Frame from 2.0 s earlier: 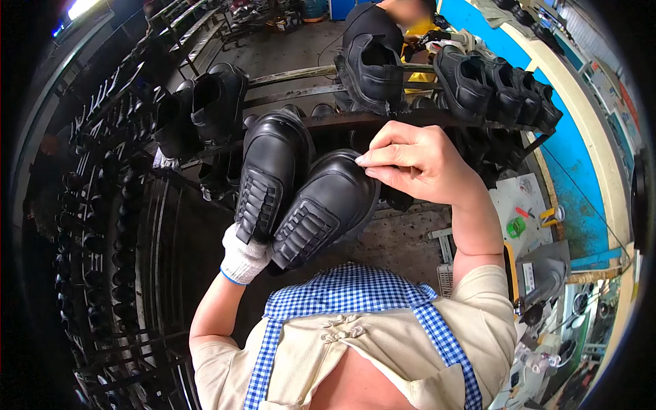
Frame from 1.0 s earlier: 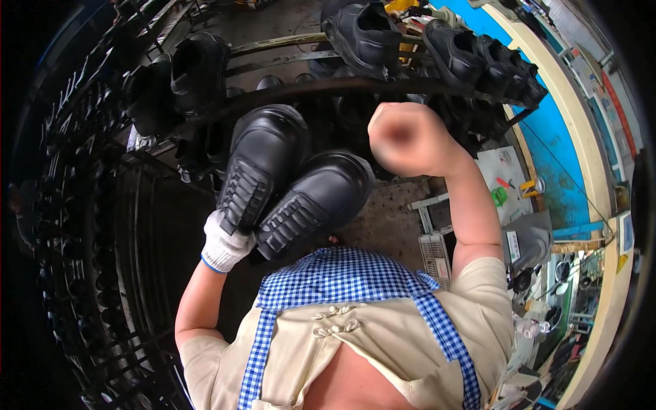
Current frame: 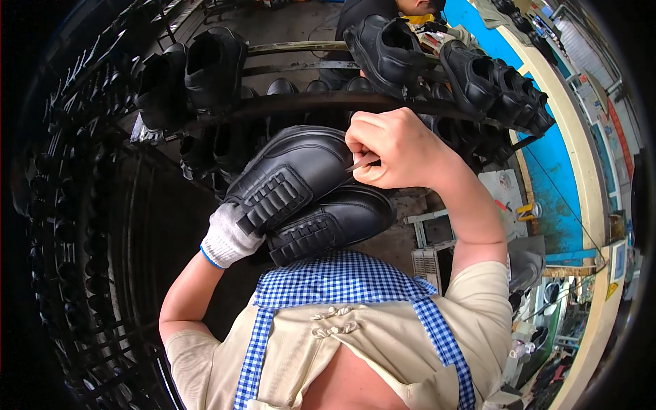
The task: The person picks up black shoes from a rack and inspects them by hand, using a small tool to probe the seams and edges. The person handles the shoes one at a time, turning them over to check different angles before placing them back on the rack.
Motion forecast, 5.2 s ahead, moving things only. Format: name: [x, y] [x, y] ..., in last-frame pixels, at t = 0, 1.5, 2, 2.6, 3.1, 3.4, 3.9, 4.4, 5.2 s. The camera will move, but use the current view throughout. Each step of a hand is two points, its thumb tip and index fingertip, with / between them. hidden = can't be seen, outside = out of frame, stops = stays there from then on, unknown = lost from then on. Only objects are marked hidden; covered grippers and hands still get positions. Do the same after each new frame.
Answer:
pair of black shoes: [310, 197] [309, 222] [275, 83] [290, 50] [331, 54] [331, 54] hidden hidden hidden
black leather shoe: [539, 112] [539, 112] [539, 112] [539, 112] [544, 116] [544, 193] [486, 218] [478, 213] [474, 231]
small thin metal tool: [362, 163] hidden [468, 171] hidden hidden hidden [501, 243] [496, 271] [488, 306]
left hand: [260, 222]/[278, 198] [260, 232]/[277, 212] [240, 129]/[243, 91] [318, 18]/[292, 19] [436, 189]/[432, 187] [471, 206]/[470, 201] [481, 220]/[479, 217] [476, 230]/[481, 218] [461, 290]/[466, 283]
right hand: [359, 156]/[364, 147] [380, 210]/[385, 207] [442, 180]/[445, 176] [538, 145]/[538, 144] [542, 123]/[549, 128] [534, 199]/[538, 206] [480, 237]/[499, 216] [481, 238]/[488, 223] [473, 274]/[457, 263]

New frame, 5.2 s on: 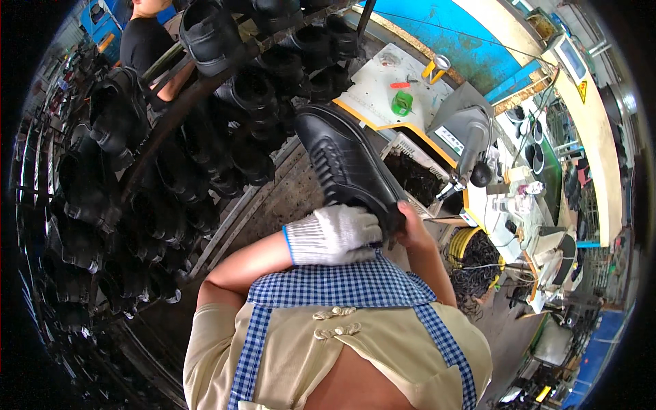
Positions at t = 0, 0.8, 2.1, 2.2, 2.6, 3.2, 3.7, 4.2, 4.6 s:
black leather shoe: [351, 169] [297, 207] [398, 50] [398, 11] outside outside stops
black leather shoe: outside outside outside outside outside [395, 9] [353, 152] [323, 173] [340, 170]
small thin metal tool: [443, 219] hidden hidden hidden hidden hidden hidden [368, 202] [417, 157]
left hand: [375, 254]/[379, 239] [313, 192]/[303, 138] [350, 73]/[340, 51] [354, 86]/[350, 65] [313, 137]/[314, 132] [313, 153]/[313, 135] [351, 173]/[358, 154] [353, 192]/[351, 166] [357, 201]/[360, 178]
right hand: [396, 202]/[376, 197] [348, 169]/[339, 157] [400, 127]/[425, 103] [394, 66]/[419, 54] [345, 6]/outside [413, 55]/[455, 39] [364, 185]/[371, 125] [362, 178]/[358, 167] [388, 162]/[380, 142]

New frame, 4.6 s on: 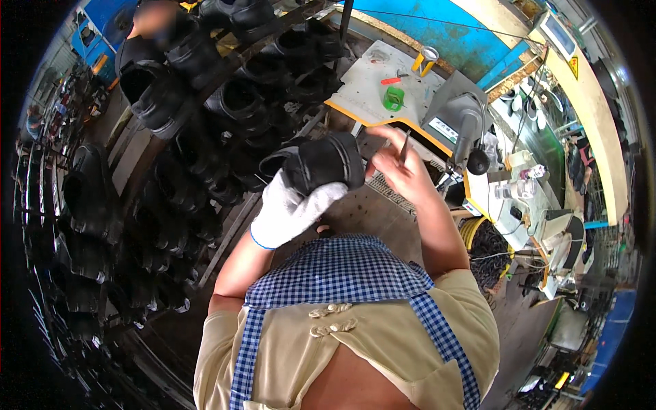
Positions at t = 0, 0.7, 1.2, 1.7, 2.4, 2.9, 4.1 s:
black leather shoe: [318, 166] [323, 161] [289, 192] [294, 197] [291, 193] [291, 195] [353, 71]
small thin metal tool: [404, 149] [389, 168] [373, 187] [354, 176] [327, 162] [325, 166] hidden
left hand: [343, 197]/[345, 174] [303, 148]/[274, 103] [320, 189]/[317, 142] [315, 199]/[313, 150] [307, 190]/[298, 144] [308, 190]/[298, 149] [301, 80]/[284, 58]
right hand: [374, 156]/[367, 137] [363, 177]/[354, 172] [357, 174]/[338, 159] [359, 153]/[358, 138] [357, 186]/[326, 158] [353, 186]/[325, 161] [371, 159]/[399, 116]

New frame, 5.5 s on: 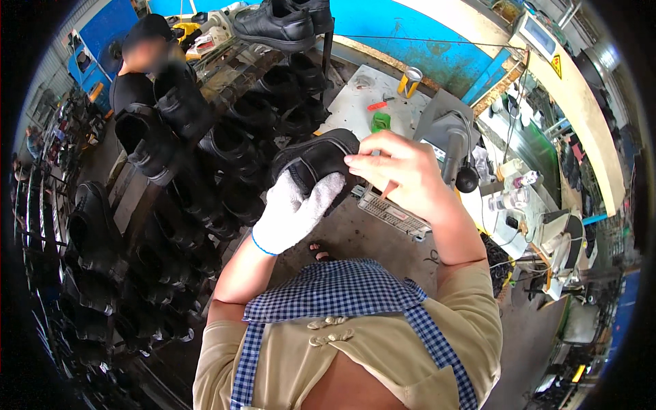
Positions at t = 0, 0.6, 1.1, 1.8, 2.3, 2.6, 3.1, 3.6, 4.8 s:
black leather shoe: [315, 166] [319, 185] [328, 186] [288, 216] [288, 237] [293, 234] [294, 223] [289, 225] [289, 230]
small thin metal tool: [387, 191] [385, 168] hidden hidden [321, 227] [324, 210] [328, 181] [305, 189] [300, 188]
left hand: [339, 180]/[342, 155] [335, 208]/[342, 189] [285, 188]/[232, 148] [303, 208]/[285, 160] [318, 222]/[309, 178] [319, 227]/[312, 181] [310, 211]/[298, 165] [303, 206]/[286, 167] [303, 209]/[289, 179]
right hand: [356, 180]/[351, 163] [358, 187]/[352, 165] [391, 202]/[338, 195] [321, 180]/[314, 170] [335, 200]/[334, 190] [337, 200]/[338, 190] [337, 191]/[318, 164] [320, 182]/[304, 141] [334, 202]/[307, 188]

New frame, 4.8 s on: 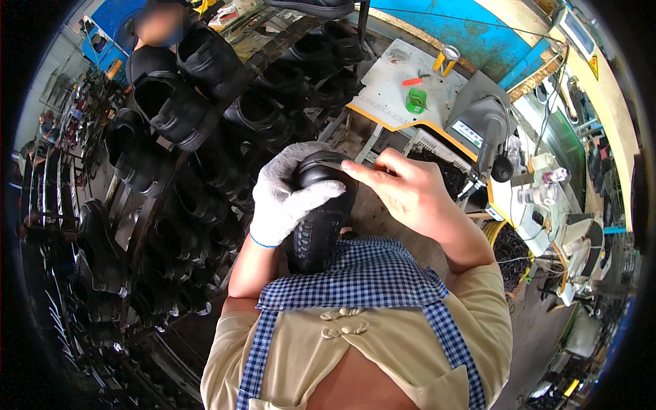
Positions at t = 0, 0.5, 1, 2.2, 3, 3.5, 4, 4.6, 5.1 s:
black leather shoe: [321, 210] [325, 207] [330, 208] [338, 197] [311, 130] [295, 35] [263, 18] stops
black leather shoe: [213, 63] [213, 63] [213, 63] [213, 63] [213, 63] [213, 63] [240, 58] [349, 175] [333, 170]
small thin metal tool: [338, 166] [355, 172] [361, 166] [372, 170] [379, 167] [371, 127] [360, 82] [421, 140] [378, 194]
left hand: [341, 190]/[325, 155] [341, 191]/[326, 156] [348, 193]/[334, 158] [352, 189]/[342, 157] [300, 102]/[289, 81] [241, 48]/[211, 6] [286, 71]/[262, 62] [308, 147]/[340, 139] [362, 194]/[363, 165]
right hand: [375, 184]/[347, 168] [395, 184]/[370, 173] [398, 179]/[376, 168] [408, 181]/[386, 170] [381, 184]/[378, 151] [363, 78]/[317, 99] [334, 84]/[337, 67] [388, 184]/[370, 114] [392, 186]/[386, 174]

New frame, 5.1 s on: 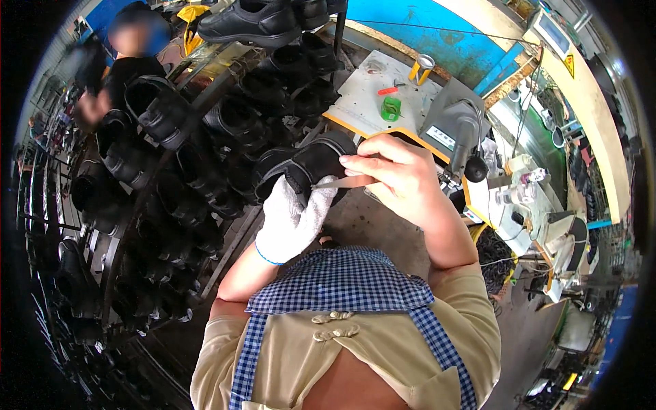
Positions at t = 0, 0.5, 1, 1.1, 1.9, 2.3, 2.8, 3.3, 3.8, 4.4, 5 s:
black leather shoe: [305, 168] [316, 176] [338, 162] [319, 174] [285, 197] [290, 212] [295, 215] [288, 209] [287, 210] [286, 202] [286, 128]
small thin metal tool: [343, 182] [407, 156] [388, 164] [384, 166] [341, 185] [320, 215] [340, 159] [308, 174] [309, 165] [319, 150] hidden
left hand: [328, 182]/[329, 156] [323, 184]/[328, 163] [314, 181]/[290, 131] [286, 152]/[257, 118] [301, 180]/[286, 138] [322, 202]/[317, 157] [318, 206]/[314, 167] [306, 197]/[298, 162] [305, 200]/[296, 163] [304, 187]/[297, 153] [235, 98]/[173, 60]
right hand: [357, 176]/[350, 163] [384, 161]/[371, 157] [389, 189]/[353, 181] [382, 194]/[335, 191] [319, 167]/[304, 151] [340, 179]/[337, 173] [334, 171]/[327, 150] [341, 186]/[315, 172] [346, 177]/[321, 164] [351, 162]/[331, 150] [333, 165]/[303, 166]

